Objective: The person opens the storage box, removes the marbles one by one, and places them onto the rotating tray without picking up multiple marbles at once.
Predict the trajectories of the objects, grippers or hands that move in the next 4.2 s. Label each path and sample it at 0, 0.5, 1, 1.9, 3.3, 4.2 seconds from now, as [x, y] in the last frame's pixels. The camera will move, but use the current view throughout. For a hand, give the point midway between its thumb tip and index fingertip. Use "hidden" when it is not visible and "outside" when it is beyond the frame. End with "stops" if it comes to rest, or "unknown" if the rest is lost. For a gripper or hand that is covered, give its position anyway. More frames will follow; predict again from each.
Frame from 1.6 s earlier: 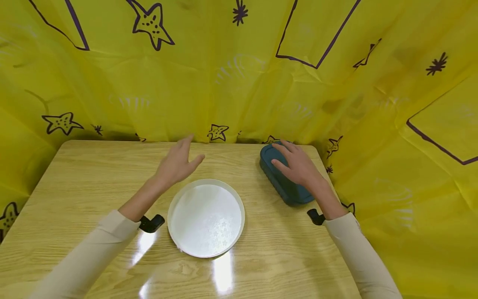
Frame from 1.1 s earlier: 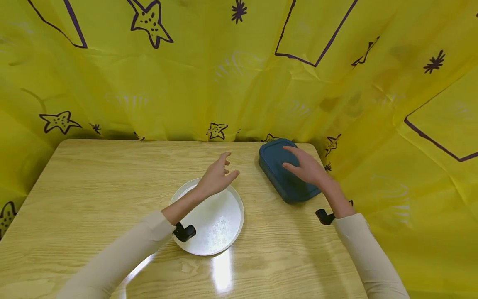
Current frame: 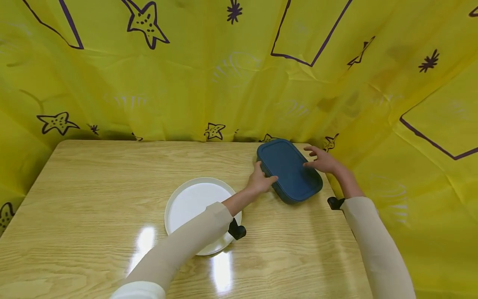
dark blue storage box: [287, 177] [288, 176] [286, 177] [285, 181] [287, 197] [282, 209]
dark blue box lid: [290, 169] [290, 169] [289, 171] [287, 174] [289, 194] [284, 207]
left hand: [272, 168] [274, 169] [274, 172] [271, 173] [269, 192] [264, 205]
right hand: [307, 156] [306, 159] [304, 163] [302, 169] [306, 188] [302, 201]

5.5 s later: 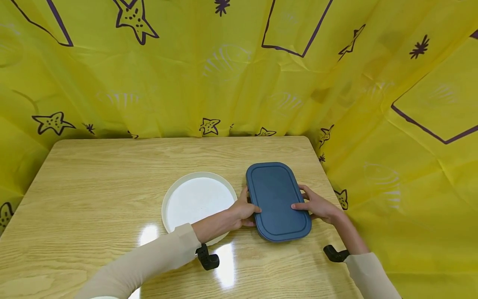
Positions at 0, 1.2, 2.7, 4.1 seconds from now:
dark blue box lid: [279, 201] [277, 201] [278, 201] [304, 179]
left hand: [258, 199] [263, 219] stops
right hand: [296, 195] [292, 203] [273, 234] [320, 207]

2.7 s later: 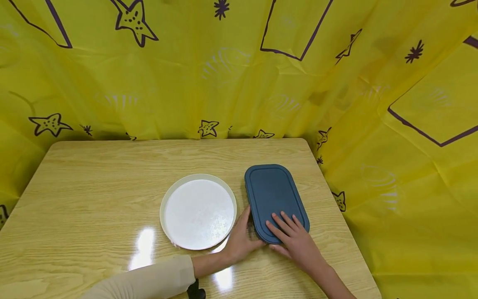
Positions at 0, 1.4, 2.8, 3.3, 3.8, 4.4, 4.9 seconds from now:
dark blue box lid: [276, 203] [302, 181] hidden [319, 198] [316, 200] stops
right hand: [272, 236] [319, 208] unknown

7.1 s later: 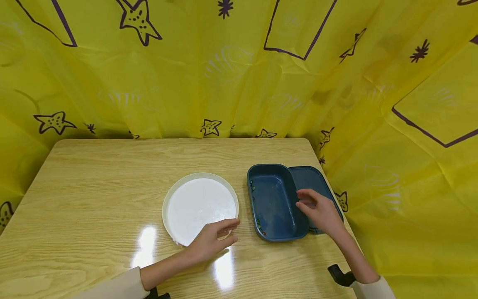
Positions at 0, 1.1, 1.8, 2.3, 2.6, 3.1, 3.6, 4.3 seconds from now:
left hand: [242, 229] [207, 244] [200, 248] stops
right hand: [300, 199] [278, 181] [264, 177] [257, 179] [257, 181] [258, 185] stops

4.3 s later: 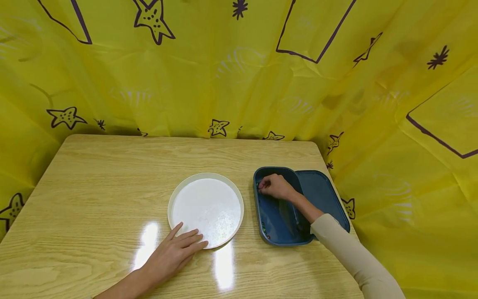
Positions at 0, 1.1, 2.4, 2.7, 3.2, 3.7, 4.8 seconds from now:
green glass marble: [259, 189] [261, 175] [212, 181] [206, 185] [202, 190] [202, 193] [202, 195]
right hand: [264, 191] [266, 176] [215, 182] [209, 186] [205, 190] [205, 195] [207, 195]

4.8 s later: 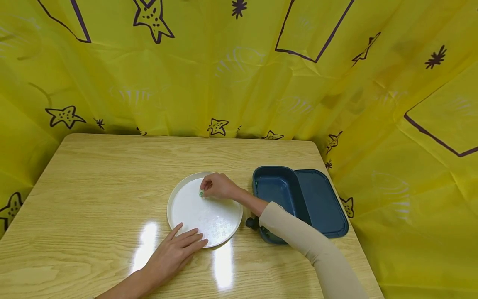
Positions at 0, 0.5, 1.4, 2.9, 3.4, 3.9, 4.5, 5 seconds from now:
green glass marble: hidden hidden [257, 185] [257, 183] [257, 183] [258, 177] [246, 173] [230, 173]
right hand: [206, 194] [216, 181] [260, 175] [261, 182] [261, 182] [262, 178] [251, 173] [234, 175]

